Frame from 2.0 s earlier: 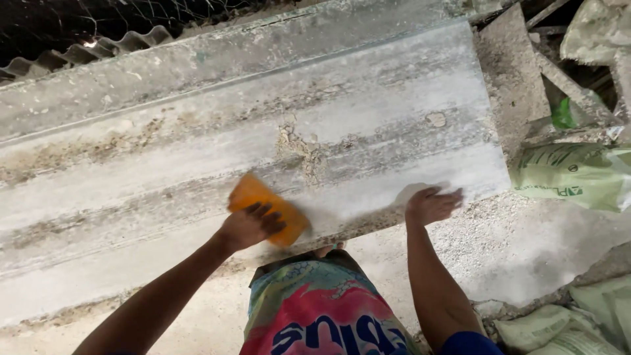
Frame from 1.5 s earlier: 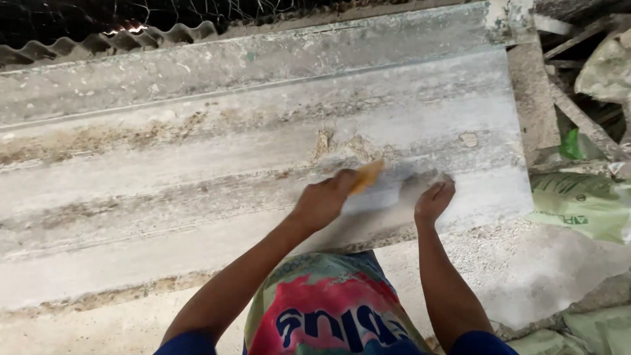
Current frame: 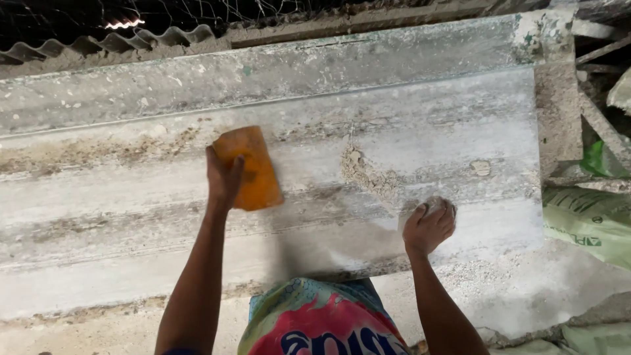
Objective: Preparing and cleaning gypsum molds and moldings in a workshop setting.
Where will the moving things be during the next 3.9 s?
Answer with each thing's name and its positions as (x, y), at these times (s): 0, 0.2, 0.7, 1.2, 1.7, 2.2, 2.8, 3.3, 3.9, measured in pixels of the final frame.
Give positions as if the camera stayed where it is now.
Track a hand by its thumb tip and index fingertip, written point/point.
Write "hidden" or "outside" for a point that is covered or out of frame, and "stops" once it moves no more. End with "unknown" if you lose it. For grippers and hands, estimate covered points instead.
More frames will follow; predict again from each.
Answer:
orange plastic scraper: (248, 169) (338, 149) (345, 147) (296, 164) (333, 164) (407, 160) (337, 242) (430, 205) (469, 163)
left hand: (258, 158)/(238, 148) (337, 136)/(319, 119) (345, 132)/(333, 113) (302, 151)/(289, 136) (337, 148)/(329, 128) (411, 147)/(405, 126) (345, 231)/(326, 223) (437, 192)/(412, 174) (475, 150)/(465, 131)
right hand: (421, 207)/(440, 200) (421, 209)/(440, 202) (423, 212)/(443, 206) (441, 231)/(461, 222) (513, 231)/(530, 223) (518, 226)/(529, 224) (521, 230)/(531, 232) (523, 235)/(531, 231) (522, 234)/(536, 226)

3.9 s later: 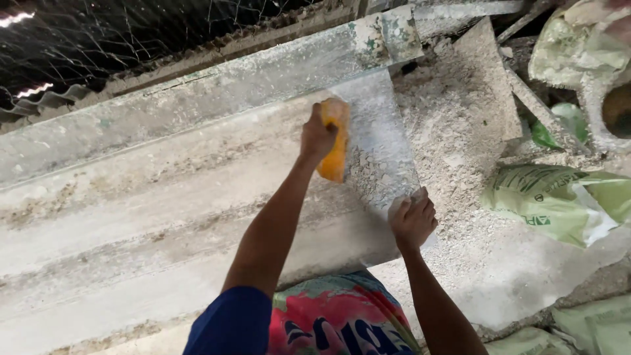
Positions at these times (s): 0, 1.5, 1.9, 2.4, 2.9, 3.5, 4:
orange plastic scraper: (333, 140) (296, 209) (343, 161) (335, 203) (313, 226) (321, 220) (318, 224)
left hand: (334, 126)/(323, 109) (295, 198)/(282, 191) (344, 148)/(339, 131) (326, 199)/(317, 191) (310, 215)/(298, 208) (319, 208)/(306, 202) (313, 213)/(299, 207)

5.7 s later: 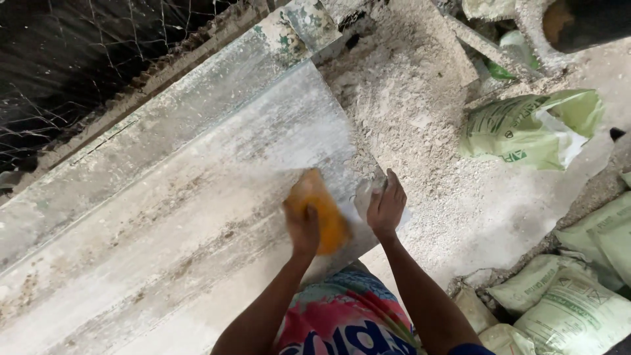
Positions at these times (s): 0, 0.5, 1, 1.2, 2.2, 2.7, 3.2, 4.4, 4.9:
orange plastic scraper: (319, 211) (313, 183) (351, 163) (362, 188) (314, 150) (289, 122) (266, 96) hidden (359, 171)
left hand: (314, 203)/(298, 197) (307, 169)/(295, 159) (348, 146)/(336, 133) (364, 168)/(352, 148) (316, 135)/(304, 118) unknown
right hand: (376, 190)/(388, 171) (388, 196)/(397, 179) (401, 194)/(404, 178) (404, 193)/(408, 177) (362, 164)/(371, 153) (323, 131)/(330, 117) (310, 122)/(319, 105) (317, 126)/(329, 101) (369, 155)/(369, 139)

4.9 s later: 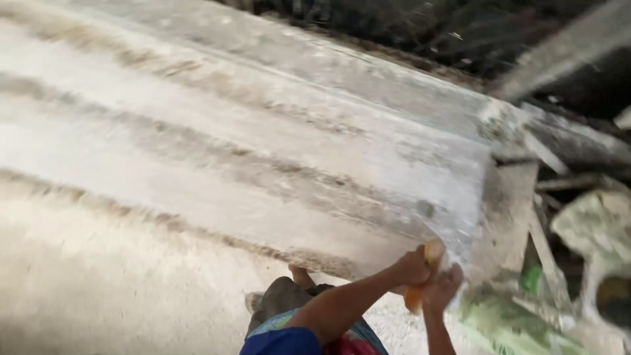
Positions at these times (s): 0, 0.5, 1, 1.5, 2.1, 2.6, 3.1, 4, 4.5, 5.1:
orange plastic scraper: (424, 276) (286, 245) (88, 334) (53, 330) (10, 311) outside outside outside outside outside
left hand: (428, 265)/(421, 255) (237, 258)/(249, 247) outside outside outside outside outside outside outside outside
right hand: (442, 274)/(453, 264) (310, 234)/(306, 238) (109, 288)/(115, 290) outside outside outside outside outside outside outside

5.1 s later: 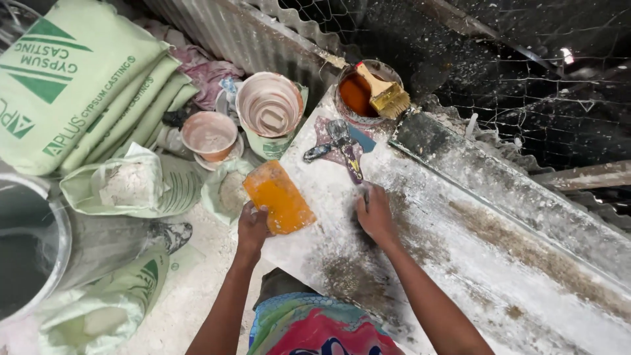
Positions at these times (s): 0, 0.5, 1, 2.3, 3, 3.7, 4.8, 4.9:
orange plastic scraper: (279, 198) (280, 186) (295, 184) (335, 144) (349, 137) stops
long green cornice mold: (518, 197) (518, 197) (518, 197) (518, 197) (518, 197) (518, 197) outside outside
left hand: (262, 206)/(257, 201) (261, 183)/(262, 177) (275, 181)/(272, 178) (316, 156)/(319, 157) (312, 164)/(317, 181) (356, 176)/(342, 160) (470, 164)/(481, 133) (472, 162)/(483, 133)
right hand: (362, 195)/(365, 179) (335, 173)/(342, 143) (336, 163)/(326, 141) (331, 147)/(320, 131) (342, 169)/(360, 163) (371, 204)/(378, 191) (456, 245)/(475, 235) (458, 245)/(476, 235)

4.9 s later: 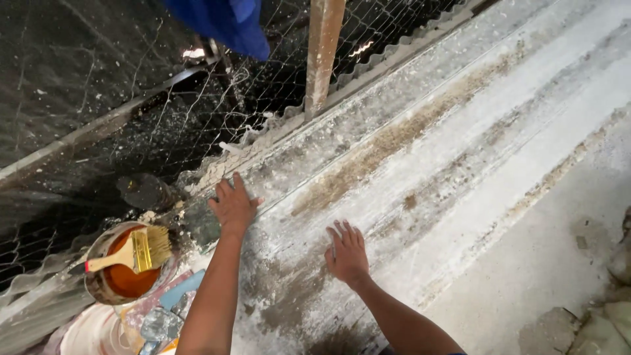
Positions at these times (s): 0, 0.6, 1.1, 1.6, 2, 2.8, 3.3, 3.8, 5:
long green cornice mold: (394, 99) (417, 104) (429, 159) (477, 180) (495, 203) (506, 224) (486, 228) (481, 257) (489, 246)
left hand: (258, 198)/(235, 175) (262, 206)/(252, 199) (288, 276)/(287, 265) (313, 315)/(303, 286) (328, 332)/(310, 312) (389, 328)/(389, 298) (399, 327)/(400, 303) (406, 330)/(407, 312) outside
right hand: (330, 249)/(328, 227) (347, 245)/(336, 232) (452, 143)/(452, 152) (470, 172)/(463, 179) (489, 207)/(484, 212) (542, 206)/(546, 217) (525, 211)/(535, 205) (450, 264)/(442, 242) (429, 259)/(423, 244)

